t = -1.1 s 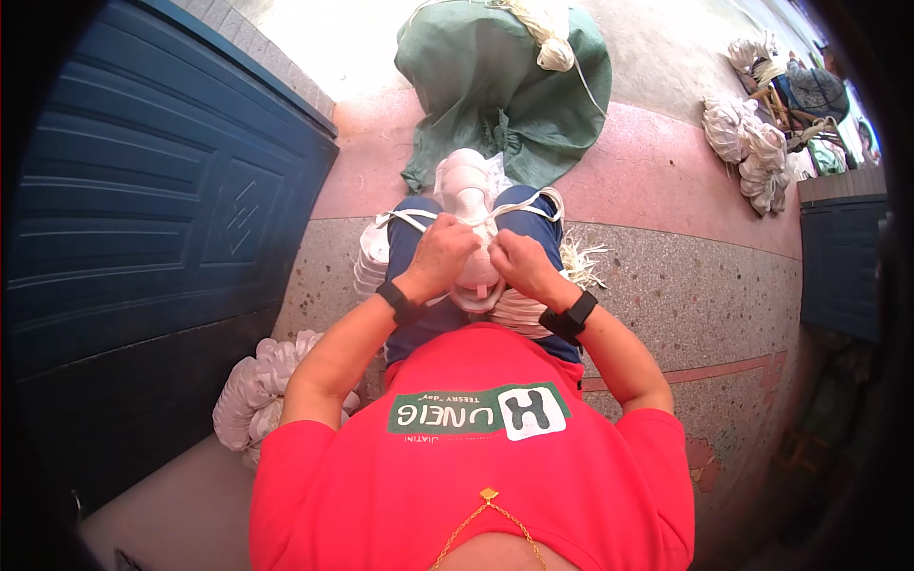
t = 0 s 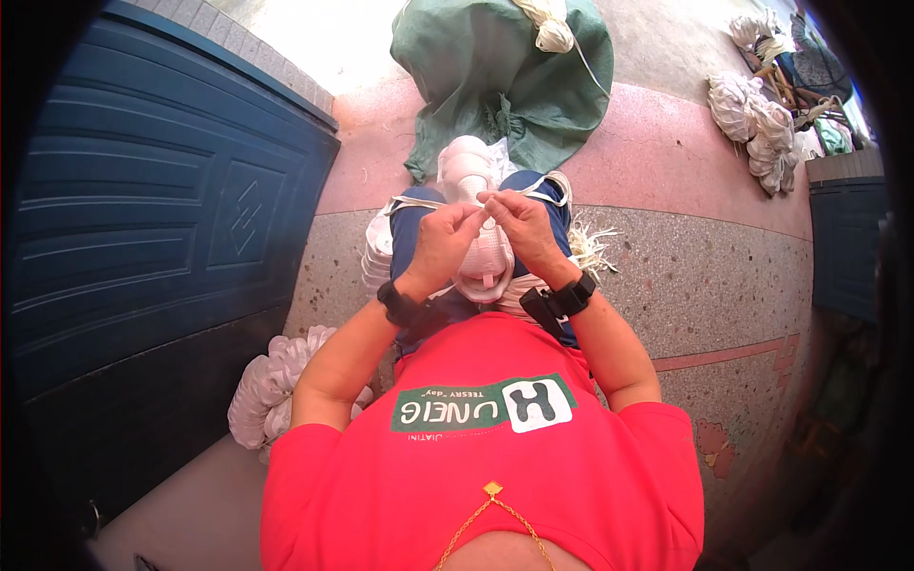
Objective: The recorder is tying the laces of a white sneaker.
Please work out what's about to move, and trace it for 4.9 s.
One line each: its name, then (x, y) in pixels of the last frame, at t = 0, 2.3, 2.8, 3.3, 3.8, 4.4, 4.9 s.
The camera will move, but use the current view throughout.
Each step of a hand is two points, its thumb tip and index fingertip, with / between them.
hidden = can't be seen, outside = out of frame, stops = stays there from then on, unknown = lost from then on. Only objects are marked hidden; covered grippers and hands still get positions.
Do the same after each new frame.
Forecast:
white shoelace: (483, 208) (500, 198) (490, 201) (472, 208) stops
left hand: (484, 216)/(482, 217) (506, 194)/(510, 176) (458, 202)/(460, 191) (178, 154)/(194, 145) (393, 203)/(401, 199) (446, 227)/(441, 229) (452, 223)/(447, 226)

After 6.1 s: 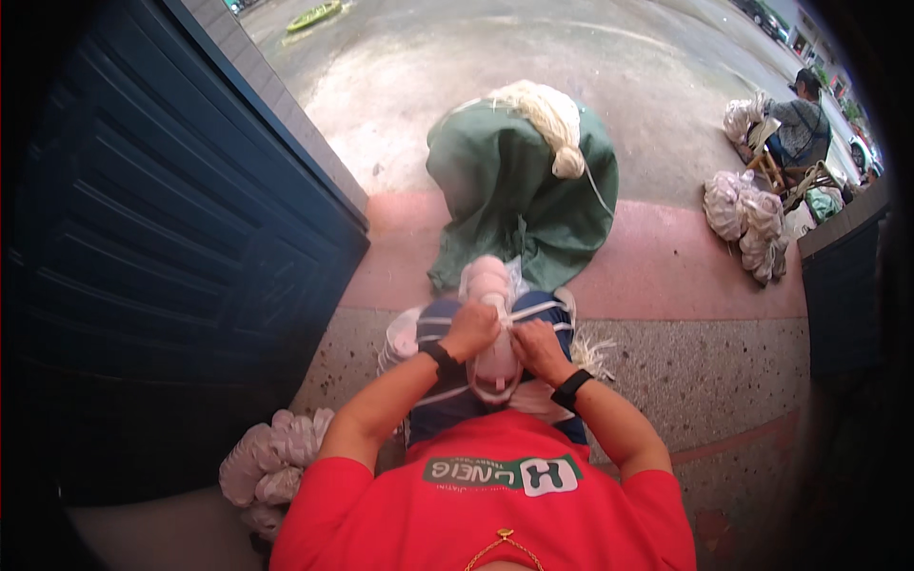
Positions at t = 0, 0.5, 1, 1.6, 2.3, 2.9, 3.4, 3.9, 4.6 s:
white shoelace: (504, 320) (510, 305) (503, 326) (485, 327) (503, 328) stops
left hand: (495, 324)/(488, 320) (507, 307)/(505, 303) (491, 313)/(493, 308) (473, 320)/(475, 306) (484, 337)/(492, 329) (243, 259)/(254, 264) (473, 340)/(474, 337) (471, 339)/(467, 339) (482, 352)/(476, 345)

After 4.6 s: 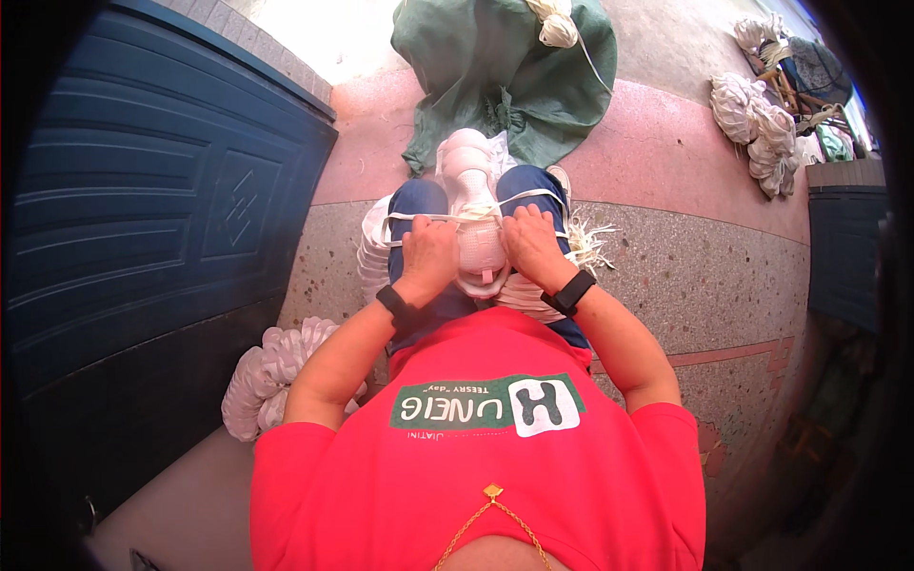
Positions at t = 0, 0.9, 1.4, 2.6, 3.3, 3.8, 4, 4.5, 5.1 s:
white shoelace: (478, 213) (510, 219) (480, 215) (453, 214) (463, 226) (481, 223) (483, 224) (487, 227) (479, 218)
left hand: (459, 243)/(452, 234) (510, 204)/(508, 194) (446, 219)/(455, 194) (445, 208)/(436, 183) (451, 252)/(462, 245) (455, 209)/(459, 199) (466, 223)/(468, 221) (466, 234)/(470, 230) (239, 138)/(250, 139)
right hand: (503, 235)/(511, 234) (599, 163)/(593, 150) (514, 192)/(509, 195) (456, 234)/(460, 245) (469, 238)/(480, 248) (782, 266)/(781, 258) (777, 270)/(771, 262) (788, 274)/(782, 272) (510, 236)/(517, 235)

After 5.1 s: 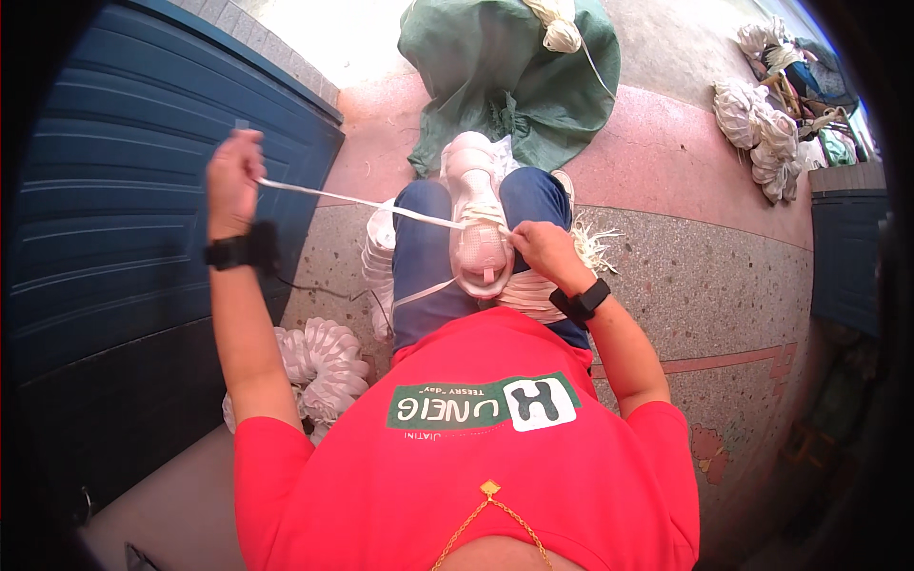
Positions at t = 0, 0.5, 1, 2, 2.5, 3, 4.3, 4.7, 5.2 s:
left hand: (249, 135)/(259, 137) (472, 238)/(466, 236) (481, 241)/(476, 240) (487, 227)/(489, 207) (322, 22)/(333, 21) (346, 98)/(337, 80) (360, 243)/(361, 235) (458, 232)/(464, 224) (471, 232)/(483, 214)
right hand: (512, 236)/(519, 235) (523, 239)/(527, 244) (512, 234)/(506, 225) (510, 232)/(498, 219) (502, 231)/(504, 230) (489, 226)/(491, 230) (518, 216)/(520, 195) (571, 207)/(568, 187) (544, 219)/(539, 204)

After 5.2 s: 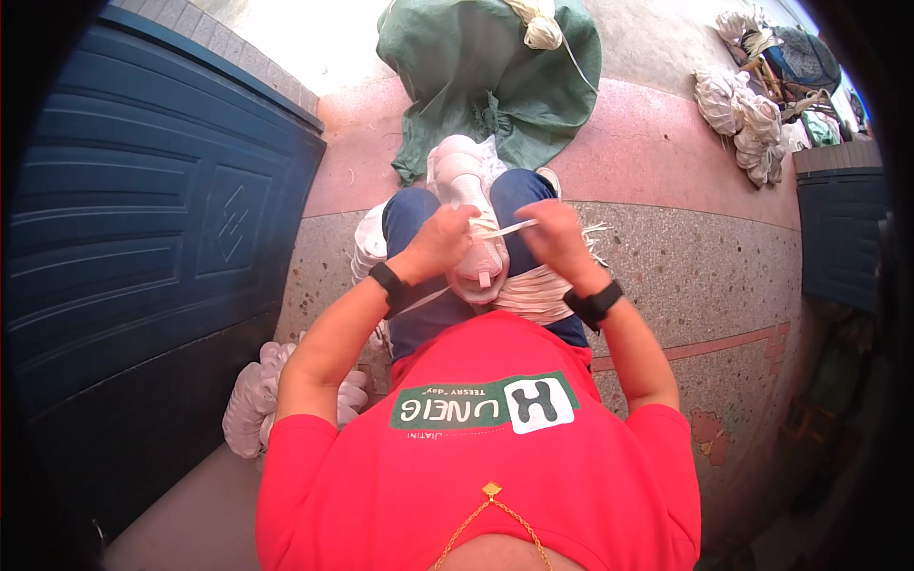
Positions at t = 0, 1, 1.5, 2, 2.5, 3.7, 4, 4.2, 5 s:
left hand: (465, 237)/(477, 219) (438, 257)/(431, 256) (370, 180)/(387, 202) (424, 255)/(427, 244) (442, 257)/(443, 251) (443, 246)/(441, 247) (443, 245)/(439, 248) (454, 241)/(449, 243) (453, 251)/(447, 247)
right hand: (539, 221)/(533, 206) (543, 212)/(539, 203) (591, 166)/(581, 155) (533, 247)/(529, 233) (541, 242)/(534, 241) (506, 240)/(503, 237) stops

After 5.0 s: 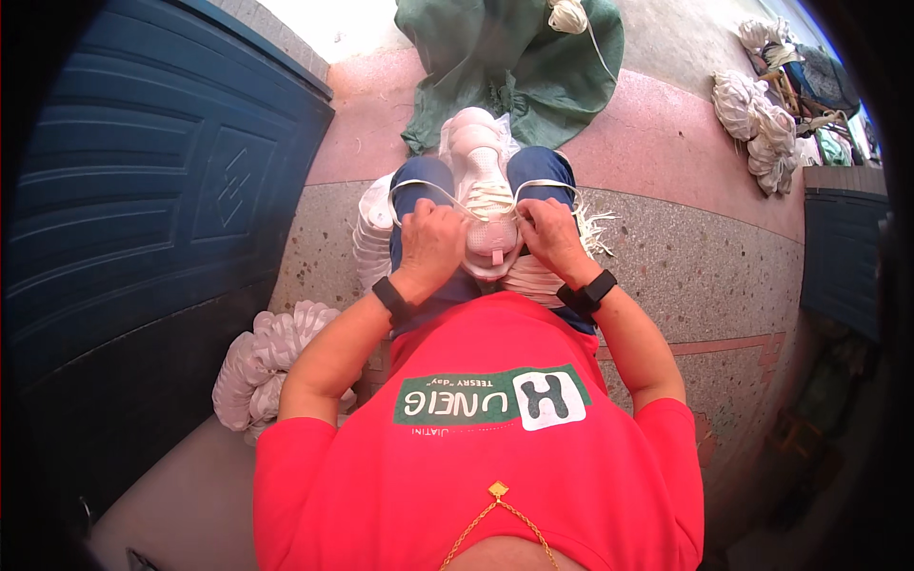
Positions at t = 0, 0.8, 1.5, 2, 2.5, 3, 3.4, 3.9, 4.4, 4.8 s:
left hand: (465, 226)/(459, 221) (513, 167)/(507, 157) (444, 218)/(443, 217) (433, 208)/(429, 202) (485, 231)/(490, 215) (474, 232)/(480, 225) (517, 279)/(505, 273) (500, 284)/(489, 281) (486, 289)/(489, 279) (493, 270)/(493, 262)
right hand: (522, 221)/(522, 218) (512, 206)/(507, 197) (485, 235)/(489, 238) (477, 235)/(481, 231) (703, 121)/(688, 159) (704, 106)/(697, 124) (651, 105)/(636, 134) (597, 190)/(584, 186) (567, 242)/(565, 242) (546, 229)/(545, 230)

